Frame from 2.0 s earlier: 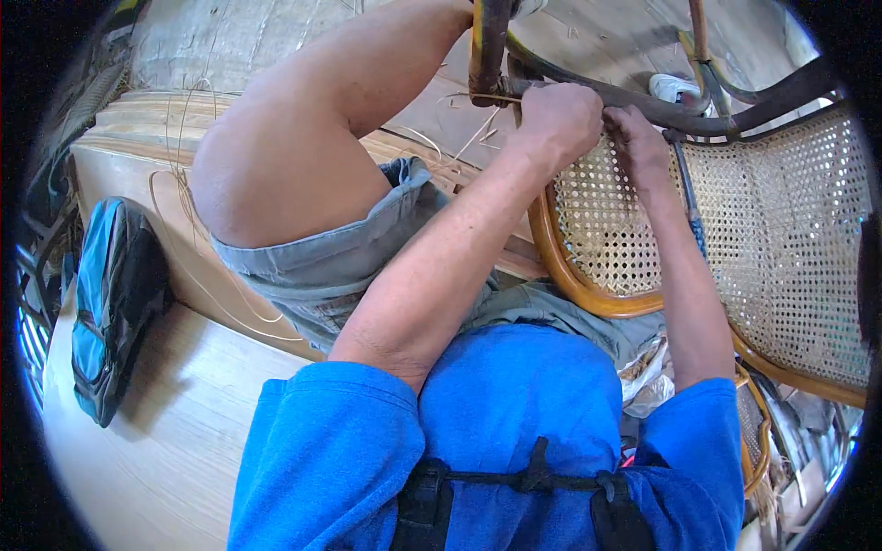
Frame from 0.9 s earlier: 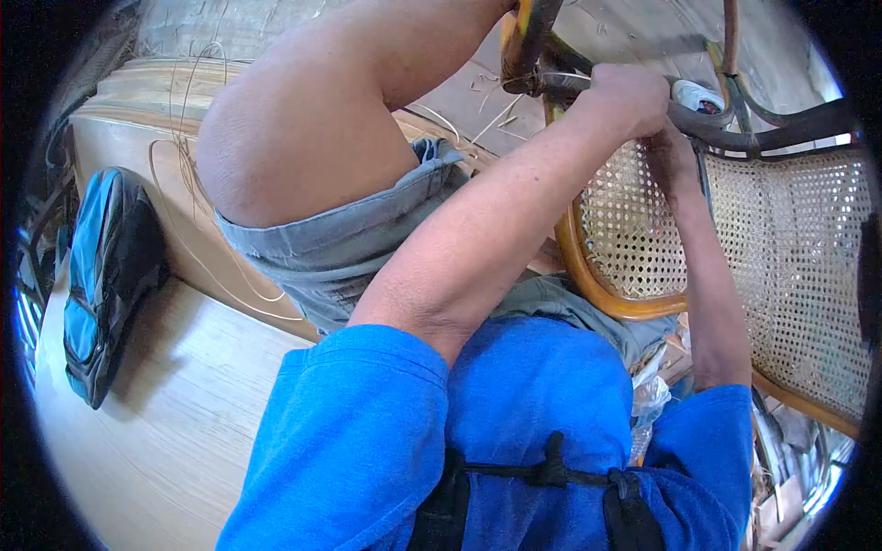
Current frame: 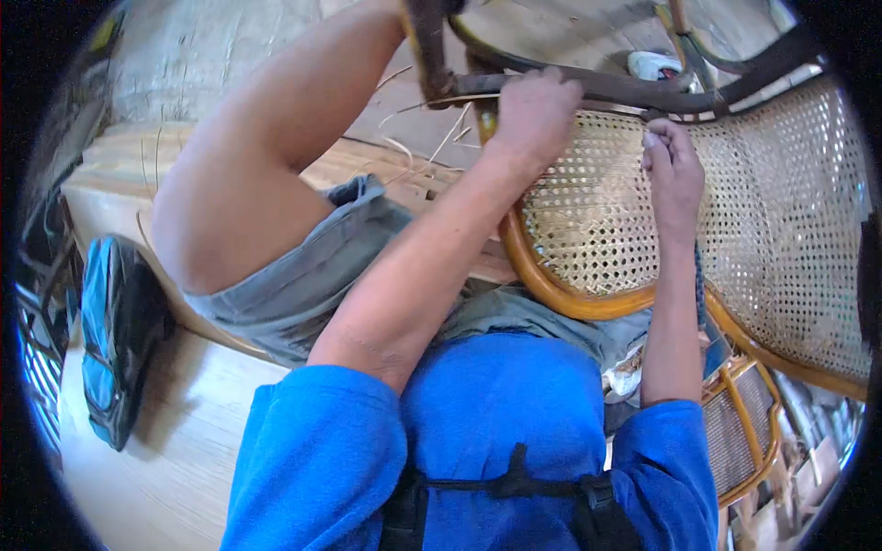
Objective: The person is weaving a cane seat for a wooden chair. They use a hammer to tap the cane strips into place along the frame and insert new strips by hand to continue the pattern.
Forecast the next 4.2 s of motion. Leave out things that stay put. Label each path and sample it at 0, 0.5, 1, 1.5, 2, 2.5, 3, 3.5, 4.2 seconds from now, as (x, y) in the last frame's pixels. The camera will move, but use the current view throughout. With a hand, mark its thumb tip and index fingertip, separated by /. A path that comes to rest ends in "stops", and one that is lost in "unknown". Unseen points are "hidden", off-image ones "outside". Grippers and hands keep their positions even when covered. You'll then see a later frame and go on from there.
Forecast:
thin cane strip: (489, 96) (459, 134) hidden hidden hidden (469, 114) hidden hidden hidden
left hand: (568, 103)/(569, 99) (562, 114)/(560, 105) (554, 112)/(552, 105) (559, 112)/(555, 108) (554, 114)/(549, 105) (561, 111)/(546, 103) (554, 99)/(533, 91) (625, 6)/outside (654, 372)/(663, 357)
right hand: (648, 139)/(646, 128) (649, 215)/(651, 205) (644, 219)/(651, 211) (647, 220)/(654, 211) (648, 219)/(653, 209) (649, 216)/(652, 207) (685, 339)/(683, 342) (599, 352)/(607, 350) (661, 369)/(668, 362)

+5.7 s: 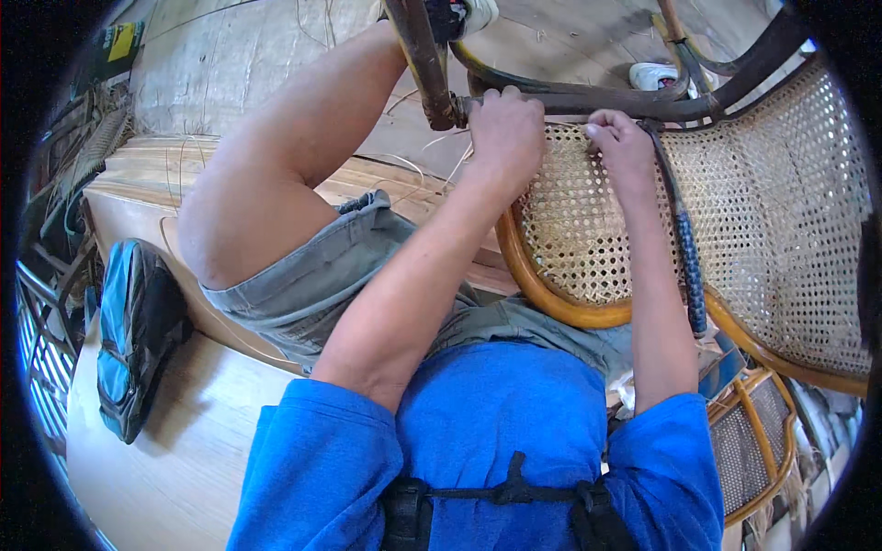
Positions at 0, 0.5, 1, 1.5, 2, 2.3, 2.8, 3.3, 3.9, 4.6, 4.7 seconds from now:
hammer with blue grip: (682, 220) (682, 220) (682, 220) (682, 220) (682, 220) (682, 220) (682, 220) (662, 160) (625, 226) (631, 209) (634, 211)
thin cane strip: (462, 129) (466, 124) (472, 120) (479, 146) (482, 155) (479, 150) (462, 129) (453, 127) stops
left hand: (531, 124)/(527, 119) (538, 111)/(526, 107) (540, 110)/(529, 106) (543, 118)/(538, 127) (548, 124)/(541, 133) (543, 121)/(537, 129) (529, 115)/(525, 118) (525, 112)/(518, 113) stops
right hand: (590, 124)/(587, 122) (576, 117)/(578, 113) (577, 121)/(580, 111) (585, 127)/(574, 112) (583, 130)/(573, 118) (585, 129)/(575, 119) (584, 121)/(578, 114) (663, 169)/(676, 142) (619, 217)/(617, 239) (617, 218)/(626, 215) (618, 222)/(631, 222)

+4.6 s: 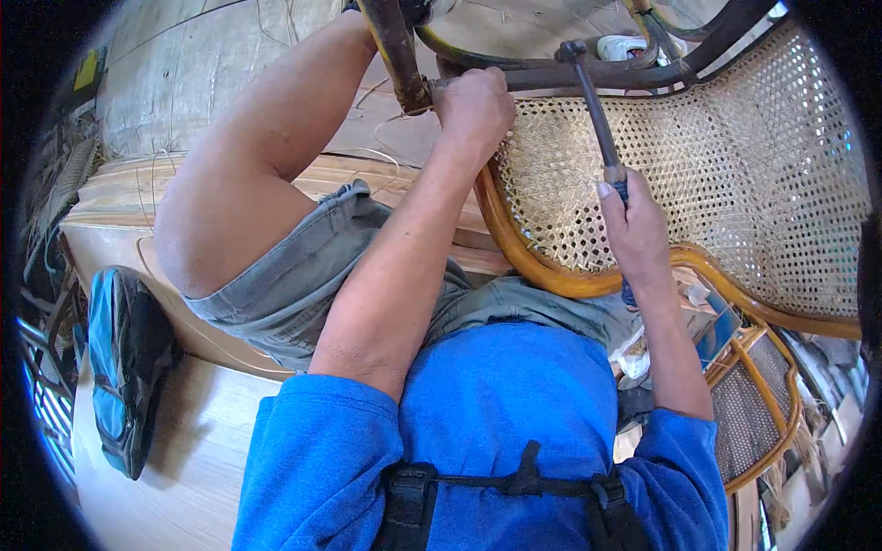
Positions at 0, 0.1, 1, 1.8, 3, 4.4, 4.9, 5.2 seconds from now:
hammer with blue grip: (615, 176) (617, 179) (604, 185) (653, 183) stops
thin cane strip: (425, 112) (423, 110) (426, 109) hidden hidden (444, 104) stops
handful of small wooden pegs: hidden hidden hidden hidden (631, 337) (578, 198) (576, 196) (597, 211)
left hand: (501, 92)/(492, 91) (503, 91)/(493, 91) (503, 91)/(493, 91) (499, 91)/(493, 87) (546, 117)/(533, 106) (557, 143)/(643, 199) (592, 159)/(643, 209) (630, 210)/(633, 221)
right hand: (602, 186)/(610, 182) (603, 190)/(615, 190) (588, 176)/(604, 189) (663, 191)/(672, 182) (628, 350)/(628, 346) (623, 252)/(625, 240) (630, 252)/(626, 239) (640, 238)/(639, 223)

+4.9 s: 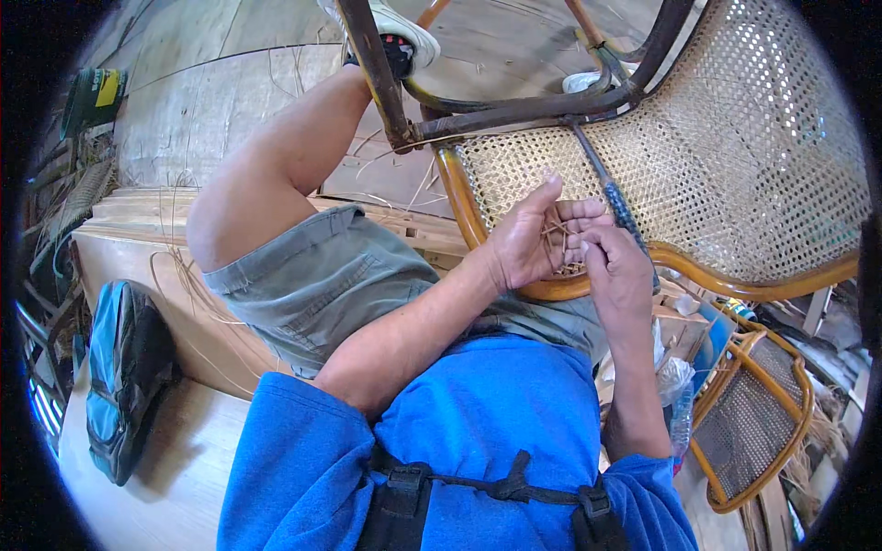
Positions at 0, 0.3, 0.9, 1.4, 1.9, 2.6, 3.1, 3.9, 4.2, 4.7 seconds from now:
thin cane strip: (427, 142) (427, 142) (427, 142) (427, 142) (427, 142) (427, 142) (427, 142) (419, 151) (445, 144) (427, 152)
handful of small wooden pegs: (557, 230) (579, 241) hidden hidden hidden hidden hidden hidden hidden hidden
left hand: (549, 173)/(601, 209) (588, 210)/(594, 222) (595, 222)/(590, 234) (595, 225)/(595, 238) (576, 188)/(573, 212) (589, 213)/(588, 211) (516, 157)/(514, 162) (475, 134)/(473, 134) (433, 140)/(422, 149) (418, 170)/(416, 177)
right hand: (592, 245)/(587, 234) (603, 236)/(600, 224) (608, 228)/(605, 225) (613, 222)/(606, 225) (601, 195)/(595, 185) (615, 197)/(602, 194) (561, 152)/(557, 149) (513, 129)/(511, 125) (509, 131)/(509, 127) (505, 131)/(510, 123)

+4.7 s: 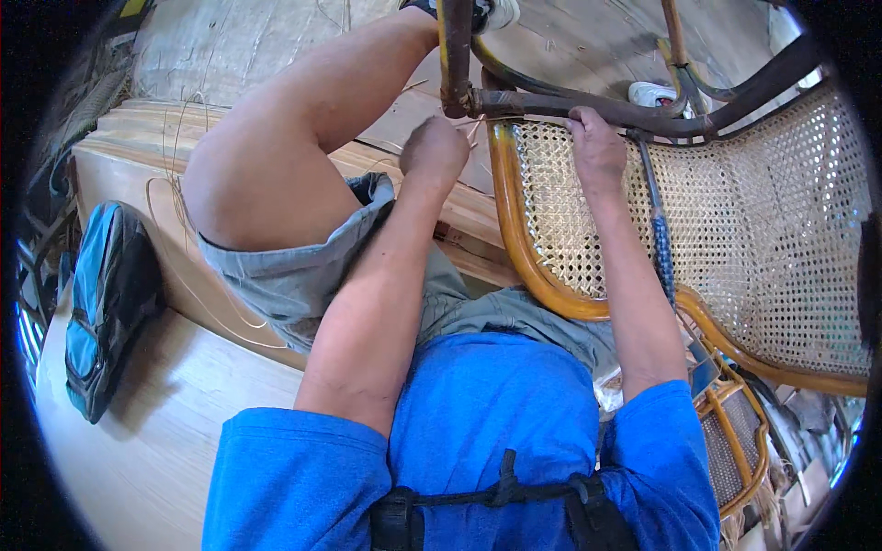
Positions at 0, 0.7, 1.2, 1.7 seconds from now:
thin cane strip: (480, 121) (497, 106) (501, 60) (497, 61)
left hand: (462, 136)/(458, 142) (507, 113)/(507, 116) (552, 106)/(554, 116) (533, 96)/(538, 104)

